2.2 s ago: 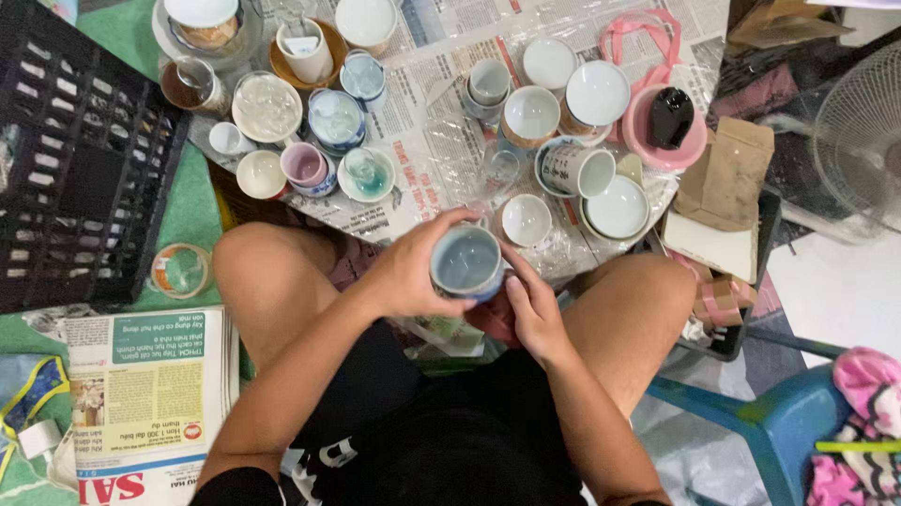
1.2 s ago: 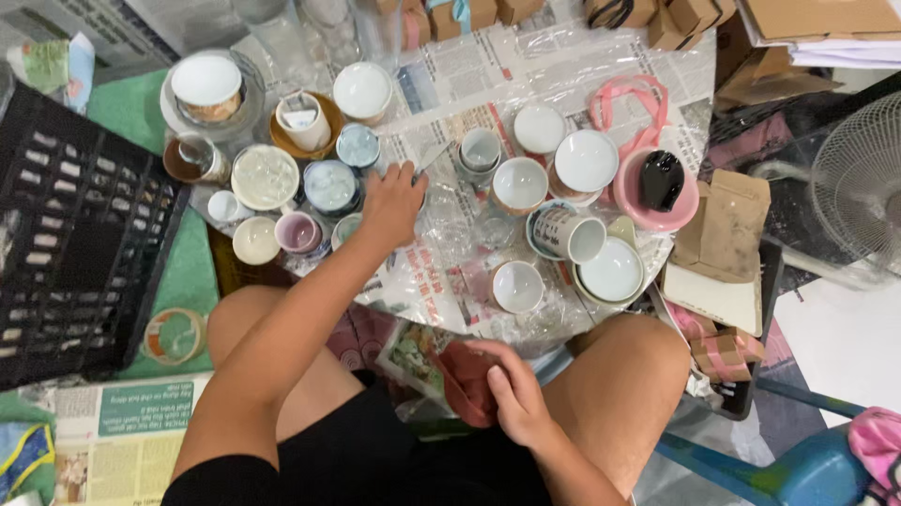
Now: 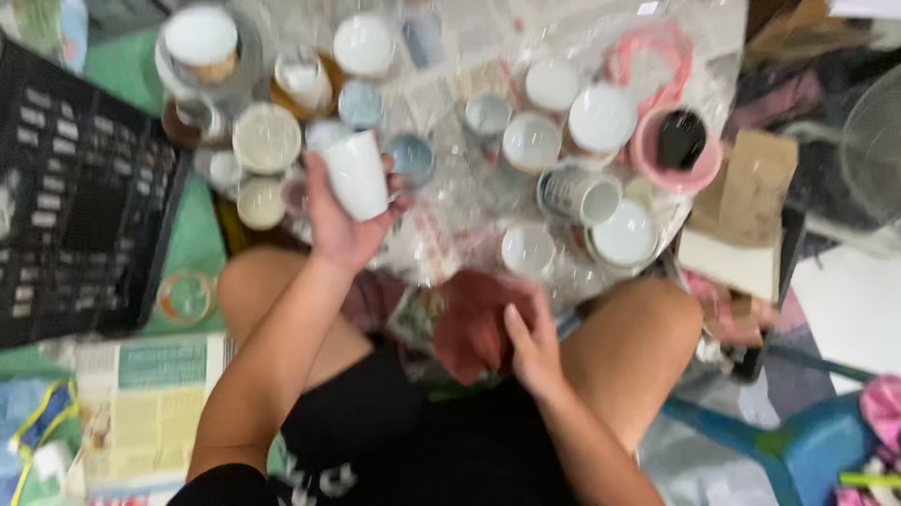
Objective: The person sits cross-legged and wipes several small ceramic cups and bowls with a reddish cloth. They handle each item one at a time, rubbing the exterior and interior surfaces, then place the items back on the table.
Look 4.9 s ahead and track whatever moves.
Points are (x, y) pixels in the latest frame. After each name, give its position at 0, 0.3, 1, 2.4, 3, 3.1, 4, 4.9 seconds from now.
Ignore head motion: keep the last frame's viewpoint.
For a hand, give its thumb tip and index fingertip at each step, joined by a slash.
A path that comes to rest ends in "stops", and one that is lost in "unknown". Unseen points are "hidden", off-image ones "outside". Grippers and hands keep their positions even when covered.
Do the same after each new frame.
reddish cloth: (476, 326) (506, 275) (416, 325) (452, 386) (491, 320) (477, 326) (442, 373) (338, 384)
small white cup: (356, 174) (390, 292) hidden (415, 368) (427, 361) (412, 357) (386, 352) hidden
left hand: (308, 158)/(372, 142) (355, 265)/(412, 261) (409, 308)/(431, 281) (424, 380)/(431, 339) (420, 370)/(439, 350) (421, 375)/(421, 340) (406, 387)/(404, 334) (361, 407)/(366, 385)
right hand: (508, 306)/(504, 282) (523, 311)/(541, 260) (439, 344)/(446, 314) (444, 433)/(446, 408) (475, 332)/(466, 318) (472, 336)/(462, 318) (476, 349)/(495, 333) (398, 339)/(403, 326)

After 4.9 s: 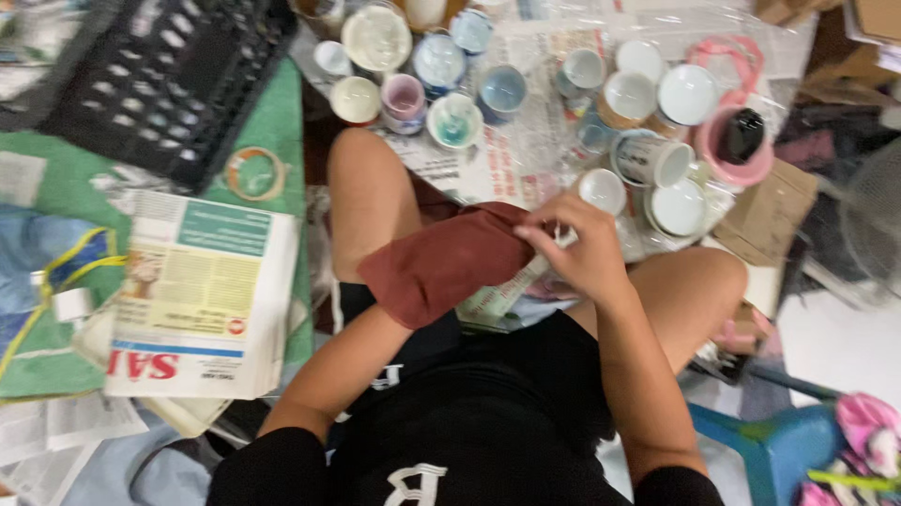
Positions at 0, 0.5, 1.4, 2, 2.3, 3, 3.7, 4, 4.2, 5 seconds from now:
reddish cloth: (448, 261) (482, 258) (514, 232) (502, 243) (507, 254) (528, 235) (530, 248) (526, 234) (517, 219) (514, 234)
left hand: (503, 260)/(515, 239) (528, 255)/(531, 252) (495, 218)/(515, 205) (490, 231)/(508, 217) (496, 225)/(508, 199) (521, 238)/(523, 211) (495, 224)/(510, 228) (496, 229)/(508, 209) (496, 229)/(505, 207) (497, 242)/(507, 231)
right hand: (517, 230)/(525, 219) (513, 271)/(543, 212) (496, 264)/(545, 221) (517, 247)/(526, 221) (517, 251)/(526, 228) (553, 242)/(550, 221) (502, 268)/(576, 262) (514, 256)/(536, 217) (514, 255)/(525, 237) (510, 264)/(526, 235)

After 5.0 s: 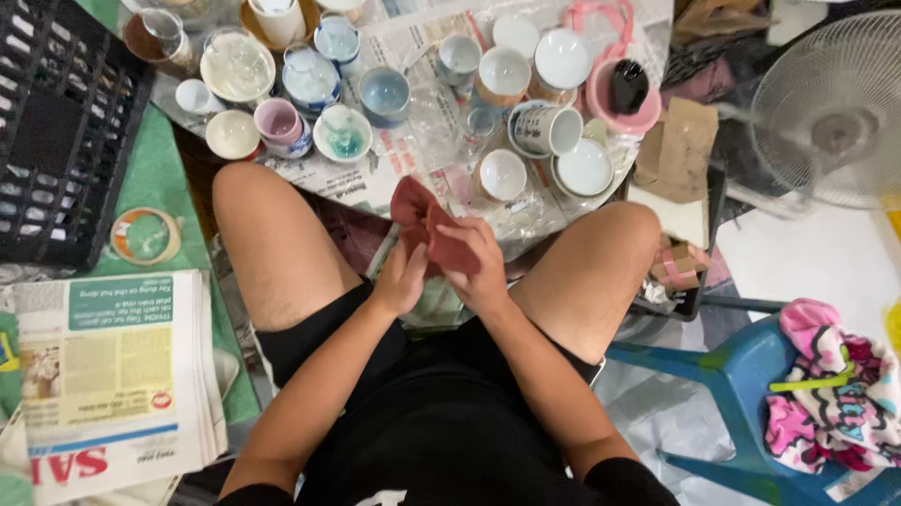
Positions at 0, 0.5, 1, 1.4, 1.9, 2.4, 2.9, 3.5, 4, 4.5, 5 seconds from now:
reddish cloth: (435, 229) (432, 238) (452, 224) (446, 232) (418, 238) (443, 220) (447, 234) (453, 234) (456, 237) (430, 226) (438, 232)
small white cup: hidden hidden (438, 230) (442, 248) hidden hidden hidden (440, 231) (433, 250) hidden hidden
left hand: (421, 241)/(432, 227) (405, 225)/(418, 210) (452, 266)/(430, 202) (451, 263)/(435, 207) (386, 223)/(412, 207) (453, 259)/(422, 206) (458, 266)/(424, 198) (448, 274)/(423, 213) (454, 278)/(421, 228) (390, 239)/(390, 196) (418, 231)/(443, 224)
right hand: (438, 260)/(443, 229) (427, 272)/(429, 245) (477, 227)/(455, 228) (470, 235)/(459, 221) (420, 270)/(420, 248) (478, 216)/(463, 213) (480, 229)/(458, 220) (488, 228)/(466, 211) (477, 231)/(475, 211) (456, 240)/(496, 219) (447, 251)/(454, 209)

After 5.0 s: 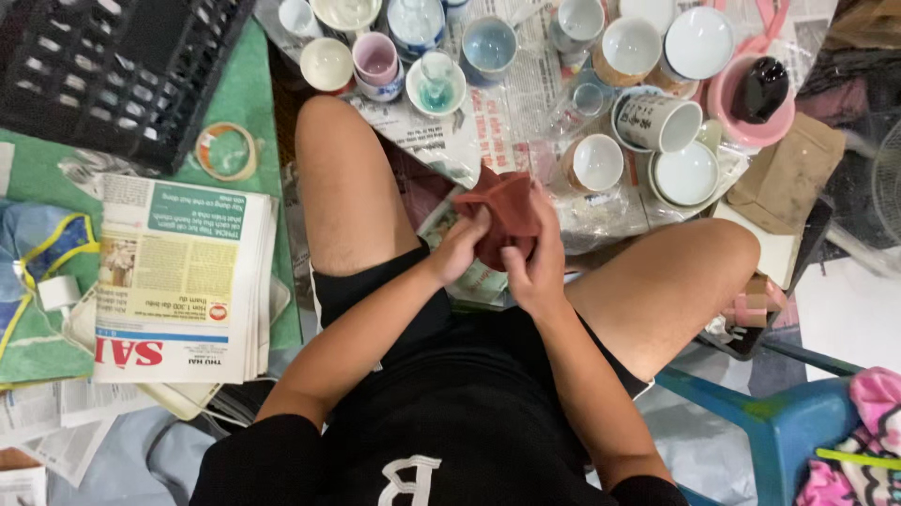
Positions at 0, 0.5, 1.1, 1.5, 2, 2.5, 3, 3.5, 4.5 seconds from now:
reddish cloth: (503, 215) (497, 204) (501, 219) (482, 219) (494, 219) (487, 237) (489, 223) (508, 212) (482, 249)
left hand: (480, 210)/(506, 206) (476, 204)/(477, 173) (477, 199)/(487, 188) (450, 183)/(479, 182) (491, 229)/(485, 186) (468, 199)/(489, 203) (469, 210)/(474, 190) (484, 232)/(489, 188) (498, 244)/(502, 198)
right hand: (511, 239)/(530, 196) (498, 232)/(515, 204) (531, 223)/(558, 212) (494, 254)/(511, 218) (500, 253)/(503, 225) (491, 257)/(498, 229) (493, 259)/(502, 236) (527, 247)/(566, 198) (518, 222)/(527, 186)

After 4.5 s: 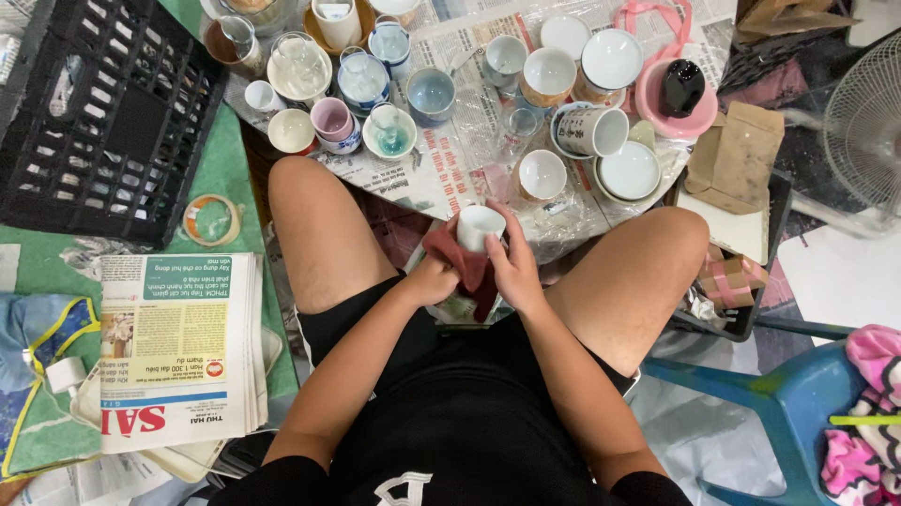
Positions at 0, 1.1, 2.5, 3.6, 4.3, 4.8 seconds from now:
reddish cloth: (462, 267) (461, 237) (507, 241) (537, 263) (474, 228) (420, 272)
small white cup: (480, 228) (474, 115) (433, 86) stops
left hand: (475, 261)/(474, 218) (469, 245)/(474, 240) (497, 246)/(491, 227) (551, 212)/(528, 162) (445, 233)/(452, 206) (454, 259)/(448, 235)
right hand: (487, 237)/(492, 204) (464, 142)/(476, 91) (502, 259)/(497, 225) (604, 269)/(571, 253) (510, 315)/(494, 258) (451, 264)/(437, 250)

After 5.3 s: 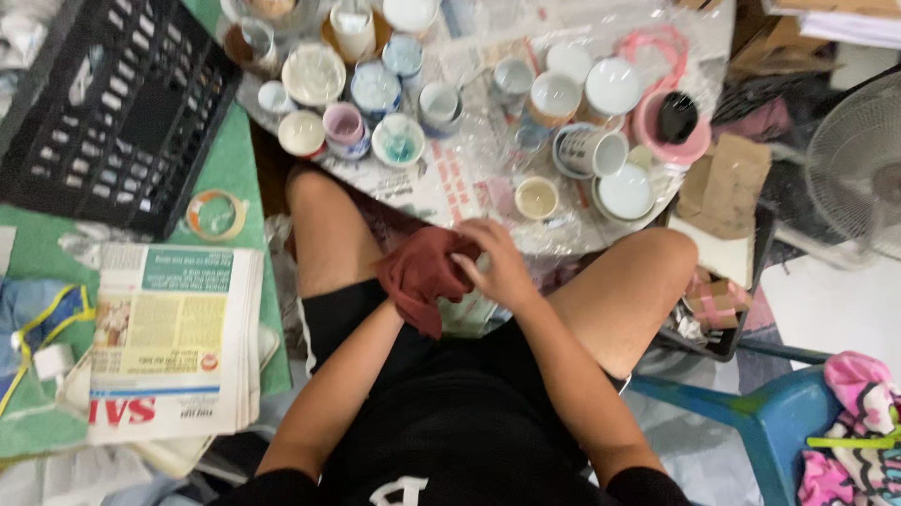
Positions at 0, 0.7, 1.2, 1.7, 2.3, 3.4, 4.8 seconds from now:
reddish cloth: (427, 274) (447, 268) (502, 295) (455, 313) (470, 314) (498, 277) (415, 296)
tan patterned cup with white interior: hidden hidden (474, 286) (458, 280) (470, 275) (447, 285) hidden
left hand: (460, 265)/(454, 250) (457, 258)/(457, 245) (479, 319)/(485, 254) (444, 265)/(444, 255) (465, 295)/(461, 257) (430, 310)/(436, 256) (462, 318)/(452, 252)
right hand: (458, 258)/(458, 237) (465, 275)/(460, 262) (472, 295)/(457, 280) (451, 308)/(442, 286) (456, 308)/(450, 286) (521, 238)/(494, 223) (453, 298)/(441, 281)

